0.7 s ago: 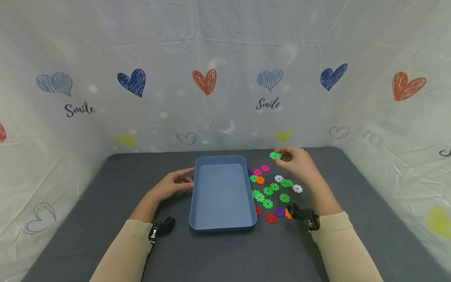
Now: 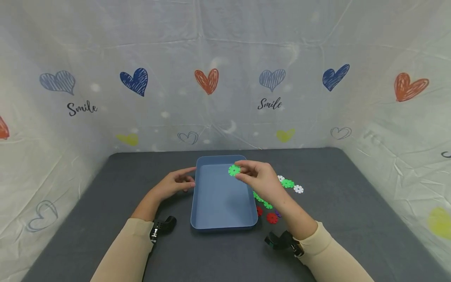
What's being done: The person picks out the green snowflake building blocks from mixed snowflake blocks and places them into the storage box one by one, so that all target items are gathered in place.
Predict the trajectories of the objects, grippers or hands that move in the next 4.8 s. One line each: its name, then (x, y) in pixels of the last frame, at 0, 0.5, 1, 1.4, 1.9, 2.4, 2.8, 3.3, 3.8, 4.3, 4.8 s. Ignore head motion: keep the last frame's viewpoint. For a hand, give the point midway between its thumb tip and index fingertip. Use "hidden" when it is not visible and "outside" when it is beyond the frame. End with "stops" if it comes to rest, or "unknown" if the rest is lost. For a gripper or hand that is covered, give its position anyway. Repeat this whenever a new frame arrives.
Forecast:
green snowflake block: (234, 170) (209, 201) (205, 221) stops
green snowflake block: (254, 179) (254, 179) (254, 179) (254, 179) (254, 179) (254, 179) (254, 178) (255, 179) (255, 171) (235, 169) (209, 196)
right hand: (234, 171) (208, 200) (203, 219) (206, 215) (233, 175) (251, 174) (253, 178) (252, 179) (252, 172) (231, 170) (207, 195)

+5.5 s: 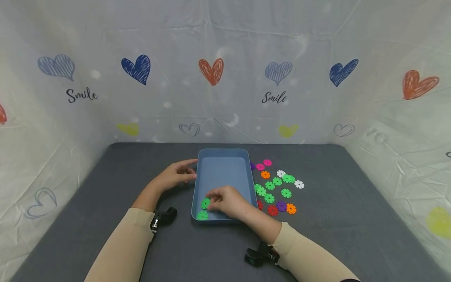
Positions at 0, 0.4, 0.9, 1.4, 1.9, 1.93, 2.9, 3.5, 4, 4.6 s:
green snowflake block: (287, 178) (287, 178) (287, 178) (287, 178) (287, 178) (287, 178) (287, 168) (239, 161) (209, 184) (204, 192)
right hand: (204, 204) (205, 202) (217, 187) (263, 164) (283, 177) (284, 177) (288, 169) (239, 159) (208, 181) (205, 187)

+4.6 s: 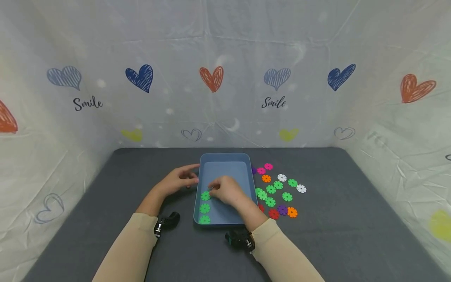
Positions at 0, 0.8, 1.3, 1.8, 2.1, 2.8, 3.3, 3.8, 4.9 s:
green snowflake block: (292, 183) (292, 183) (292, 182) (288, 173) (267, 163) (223, 165) (212, 184) (207, 186) (207, 186)
right hand: (207, 190) (270, 164) (290, 183) (285, 174) (264, 163) (221, 164) (210, 182) (210, 181) (273, 181)

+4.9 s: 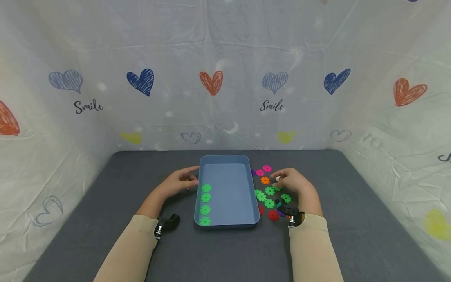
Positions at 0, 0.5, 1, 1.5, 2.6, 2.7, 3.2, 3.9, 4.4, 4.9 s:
green snowflake block: (277, 186) (277, 185) (267, 163) (235, 158) (208, 179) stops
green snowflake block: (261, 197) (261, 197) (261, 197) (261, 197) (261, 197) (261, 197) hidden hidden (260, 185) (236, 187)
right hand: (272, 182) (275, 186) (265, 165) (234, 159) (208, 177) (207, 177) (224, 172) (259, 197) (260, 187) (235, 190)

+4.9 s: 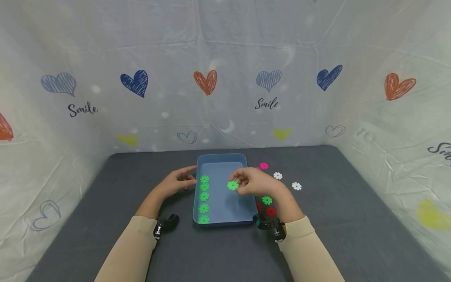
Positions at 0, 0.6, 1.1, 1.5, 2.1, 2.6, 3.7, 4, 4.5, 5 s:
green snowflake block: (233, 185) (217, 217) stops
green snowflake block: (266, 188) (266, 188) (266, 188) (266, 188) (267, 187) (267, 183) (228, 183) (218, 201) (218, 206) (218, 206)
right hand: (232, 188) (215, 219) (218, 211) (248, 178) (265, 188) (267, 185) (228, 182) (217, 200) (217, 206) (240, 176)

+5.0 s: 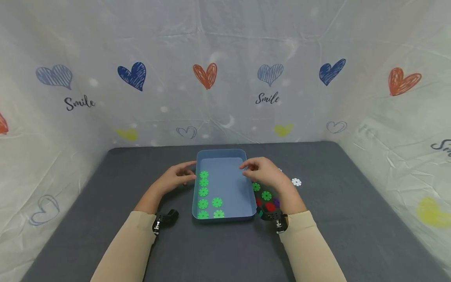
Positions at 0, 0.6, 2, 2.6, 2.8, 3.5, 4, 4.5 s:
green snowflake block: (256, 186) (256, 186) (224, 166) (216, 189) stops
green snowflake block: (282, 191) (282, 191) (282, 191) (282, 191) (282, 191) (282, 191) (281, 189) (277, 182)
right hand: (240, 172) (254, 188) (225, 165) (217, 187) (217, 187) (252, 175) (281, 191) (277, 181)

